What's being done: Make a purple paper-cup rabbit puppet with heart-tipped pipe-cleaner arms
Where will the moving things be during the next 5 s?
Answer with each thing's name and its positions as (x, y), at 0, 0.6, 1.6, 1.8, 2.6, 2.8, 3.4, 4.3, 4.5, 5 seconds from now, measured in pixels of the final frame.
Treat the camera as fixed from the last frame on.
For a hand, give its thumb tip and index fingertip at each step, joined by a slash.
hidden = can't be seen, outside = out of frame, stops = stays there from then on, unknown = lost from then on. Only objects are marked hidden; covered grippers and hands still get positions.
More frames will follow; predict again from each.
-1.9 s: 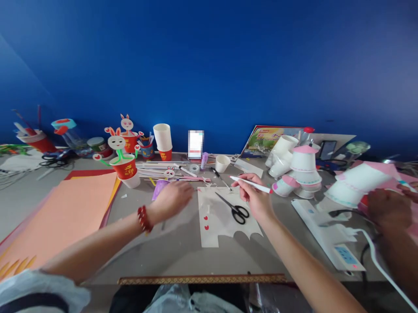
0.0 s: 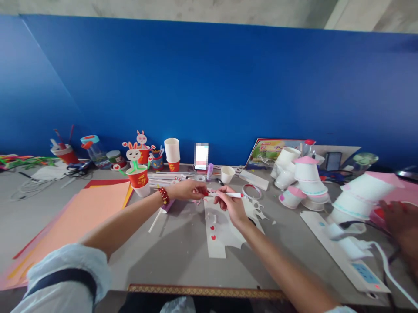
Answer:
white marker pen: (226, 195) (229, 199) (212, 200) stops
red marker cap: (204, 191) (212, 197) (205, 187) stops
purple paper-cup rabbit puppet: (167, 206) (167, 206) (167, 206) (162, 200) (191, 203) (186, 203) (175, 203) (170, 200) stops
left hand: (202, 196)/(205, 196) (213, 200)/(210, 208) (163, 194)/(159, 186) (165, 202)/(157, 190) (196, 214)/(191, 197) (193, 212)/(188, 200) (176, 208)/(170, 198) (199, 234)/(201, 237) (200, 235)/(203, 237) (199, 231)/(202, 236)
right hand: (218, 192)/(218, 195) (218, 197)/(218, 200) (214, 196)/(204, 194) (214, 198)/(204, 197) (197, 211)/(195, 204) (213, 214)/(209, 212) (220, 226)/(216, 229) (224, 221)/(218, 219) (240, 201)/(238, 202) (255, 197)/(253, 198)

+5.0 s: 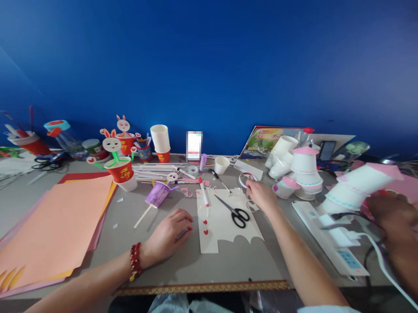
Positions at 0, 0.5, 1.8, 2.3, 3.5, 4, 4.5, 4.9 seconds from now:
thin roll of double-sided tape: (247, 180) (239, 177) (225, 178) (224, 179) (220, 182) stops
small red heart paper cutout: (205, 222) (205, 222) (205, 222) (205, 222) (205, 222) (203, 221) (196, 224) (190, 223)
left hand: (190, 229)/(193, 233) (197, 220)/(204, 216) (230, 186)/(232, 187) (228, 187)/(230, 187) (209, 218)/(212, 219) (203, 222)/(205, 220) (190, 226)/(195, 229) (183, 228)/(188, 230)
right hand: (249, 187)/(247, 189) (247, 186)/(246, 185) (234, 186)/(234, 186) (232, 187)/(233, 189) (220, 221)/(222, 221) (215, 227)/(217, 226) (203, 219)/(204, 216) (194, 219)/(200, 214)

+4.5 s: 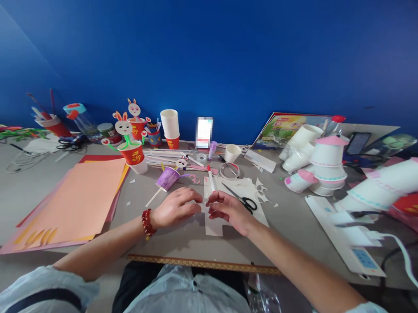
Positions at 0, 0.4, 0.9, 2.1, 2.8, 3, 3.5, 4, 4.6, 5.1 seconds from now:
thin roll of double-sided tape: (229, 171) (229, 171) (229, 171) (229, 171) (232, 168) (228, 171) (218, 185) (209, 180) (208, 180) (209, 184)
left hand: (197, 209)/(201, 212) (190, 210)/(195, 212) (194, 212)/(196, 210) (193, 214)/(200, 214) (204, 204)/(203, 204) (203, 204)/(204, 201) (211, 197)/(215, 195) (208, 197)/(215, 194) (204, 195)/(210, 193) (207, 191)/(211, 192)
right hand: (210, 204)/(211, 201) (201, 203)/(208, 200) (200, 207)/(203, 207) (217, 194)/(217, 197) (236, 177)/(230, 177) (236, 179)/(230, 178) (230, 194)/(229, 184) (223, 192)/(222, 191) (219, 193)/(220, 191) (217, 195)/(217, 196)

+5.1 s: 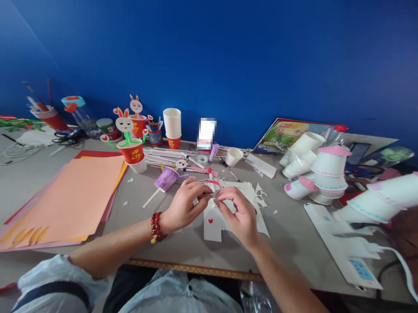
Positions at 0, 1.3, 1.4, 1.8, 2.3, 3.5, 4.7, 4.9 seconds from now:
thin roll of double-sided tape: (211, 189) (210, 175) (214, 178) (223, 182) stops
small red heart paper cutout: (210, 221) (210, 221) (210, 221) (210, 221) (209, 222) (202, 204) (205, 208) (204, 207)
left hand: (209, 196)/(213, 197) (209, 181)/(209, 185) (216, 184)/(216, 185) (221, 200)/(225, 198) (210, 225)/(213, 221) (200, 215)/(201, 214) (205, 213)/(207, 202) (205, 213)/(207, 203)
right hand: (218, 200)/(218, 202) (240, 194)/(239, 195) (243, 190)/(243, 191) (235, 209)/(235, 211) (234, 208)/(234, 210) (205, 211)/(205, 199) (207, 208)/(208, 210) (207, 206)/(208, 209)

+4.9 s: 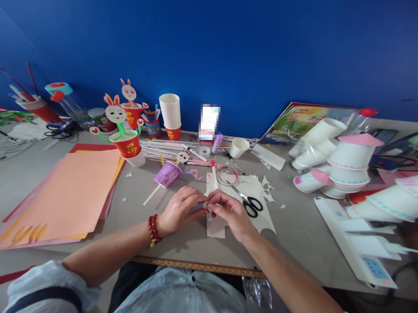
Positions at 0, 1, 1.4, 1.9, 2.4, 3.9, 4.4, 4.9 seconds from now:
small red heart paper cutout: (203, 199) (203, 199) (203, 199) (203, 199) (203, 199) (198, 197) (197, 195) (194, 199)
small red heart paper cutout: (207, 206) (206, 204) (203, 199) (207, 202) (217, 192) (213, 193) (211, 189) (212, 189)
left hand: (208, 211)/(210, 200) (207, 210)/(209, 201) (205, 200)/(206, 196) (204, 208)/(211, 195) (203, 203)/(205, 194) (195, 191)/(201, 193) (196, 190)/(202, 191) (194, 194)/(203, 196)
right hand: (210, 205)/(211, 208) (210, 204)/(209, 203) (213, 204)/(204, 200) (206, 206)/(208, 210) (219, 193)/(220, 197) (214, 193)/(213, 187) (215, 189)/(214, 190) (216, 190)/(215, 192)

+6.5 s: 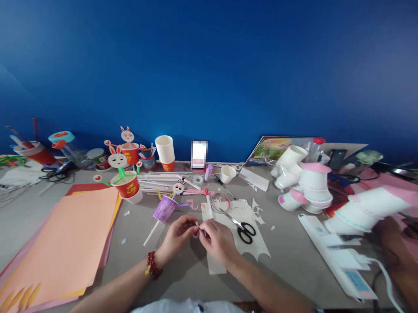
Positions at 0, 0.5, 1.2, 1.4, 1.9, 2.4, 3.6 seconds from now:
purple glue stick: (208, 174) (208, 174) (222, 194) (224, 201) (226, 194) (230, 193) (214, 230)
purple glue stick cap: (210, 168) (209, 168) (217, 183) (219, 188) (221, 186) (221, 190) hidden
right hand: (203, 230)/(201, 233) (209, 175)/(214, 167) (218, 182)/(213, 186) (221, 189)/(215, 191) (222, 186)/(220, 188) (227, 197)/(227, 189) (209, 232)/(211, 227)

